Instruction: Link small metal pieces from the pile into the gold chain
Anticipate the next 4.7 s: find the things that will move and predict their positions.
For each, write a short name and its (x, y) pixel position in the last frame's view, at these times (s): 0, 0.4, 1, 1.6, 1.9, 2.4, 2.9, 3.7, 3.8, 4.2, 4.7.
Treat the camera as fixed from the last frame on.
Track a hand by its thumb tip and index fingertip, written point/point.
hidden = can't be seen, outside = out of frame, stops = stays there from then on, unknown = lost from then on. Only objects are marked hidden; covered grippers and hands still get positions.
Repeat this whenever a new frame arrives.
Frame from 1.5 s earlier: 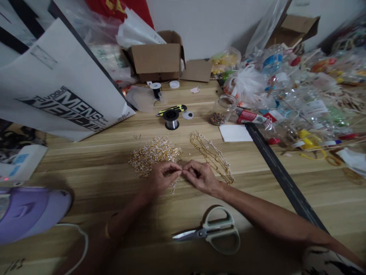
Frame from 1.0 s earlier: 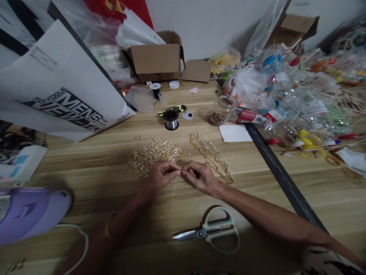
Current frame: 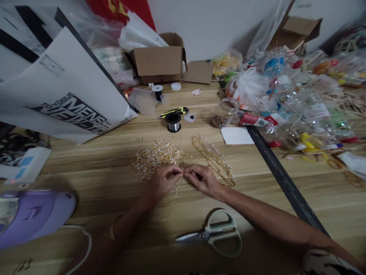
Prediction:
left hand: (181, 174)/(183, 175) (183, 174)/(183, 175) (184, 172)/(183, 177) (184, 172)/(182, 183) (184, 173)/(183, 181) (184, 177)/(181, 178) (182, 175)/(181, 176) (182, 176)/(182, 179) (182, 177)/(182, 179) (183, 174)/(183, 173) (182, 172)/(182, 173)

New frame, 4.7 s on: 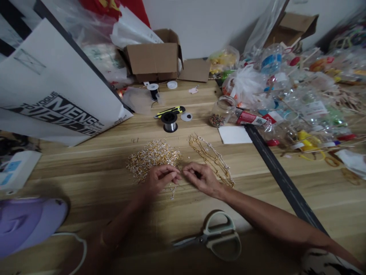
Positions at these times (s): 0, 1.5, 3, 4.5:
right hand: (184, 173)/(184, 176) (185, 175)/(184, 177) (187, 180)/(189, 185) (185, 178)/(185, 182)

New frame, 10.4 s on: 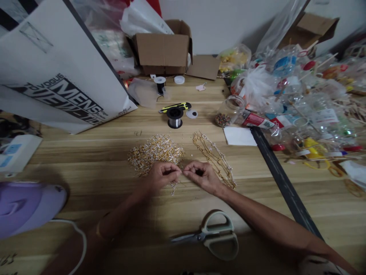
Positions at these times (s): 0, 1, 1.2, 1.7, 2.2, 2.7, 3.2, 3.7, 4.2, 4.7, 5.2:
left hand: (182, 174)/(180, 176) (179, 170)/(180, 173) (180, 171)/(181, 174) (180, 171)/(183, 174) (181, 173)/(184, 176) (181, 173)/(185, 175) (182, 173)/(185, 174) (183, 173)/(182, 179) (181, 170)/(180, 175) (182, 170)/(179, 173) (181, 166)/(178, 170)
right hand: (184, 173)/(186, 176) (185, 175)/(188, 181) (185, 175)/(189, 182) (186, 176)/(188, 183) (186, 176)/(188, 182) (184, 173)/(187, 180) (184, 174)/(186, 179) (183, 177)/(186, 181) (187, 171)/(185, 175) (189, 168)/(185, 170) (186, 173)/(182, 170)

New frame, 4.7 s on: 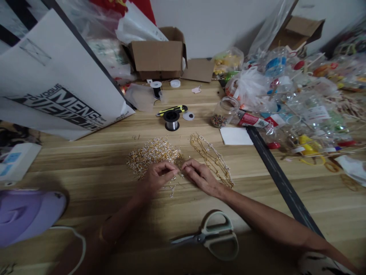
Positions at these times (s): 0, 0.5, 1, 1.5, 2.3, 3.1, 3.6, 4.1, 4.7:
left hand: (179, 172)/(176, 175) (178, 168)/(175, 172) (179, 171)/(176, 172) (179, 172)/(176, 172) (182, 179)/(179, 180) stops
right hand: (186, 169)/(182, 172) (184, 174)/(180, 172) (184, 176)/(180, 177) (184, 176)/(182, 178) (182, 179)/(180, 181) (185, 175)/(182, 169) (182, 178)/(181, 179) (184, 176)/(184, 179) (184, 174)/(185, 177)

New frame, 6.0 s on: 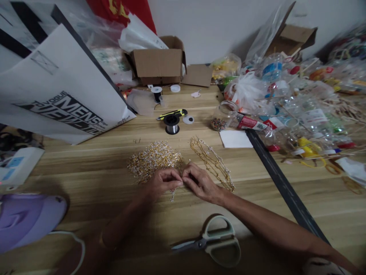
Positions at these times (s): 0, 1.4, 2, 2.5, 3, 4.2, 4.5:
left hand: (184, 185)/(180, 185) (183, 180)/(178, 182) (183, 181)/(178, 181) (182, 181)/(177, 180) (182, 179)/(178, 179) stops
right hand: (184, 179)/(185, 182) (184, 182)/(183, 183) (181, 188)/(179, 185) (182, 186)/(180, 185) (182, 176)/(181, 175) (181, 178)/(181, 181) (183, 177)/(182, 180)

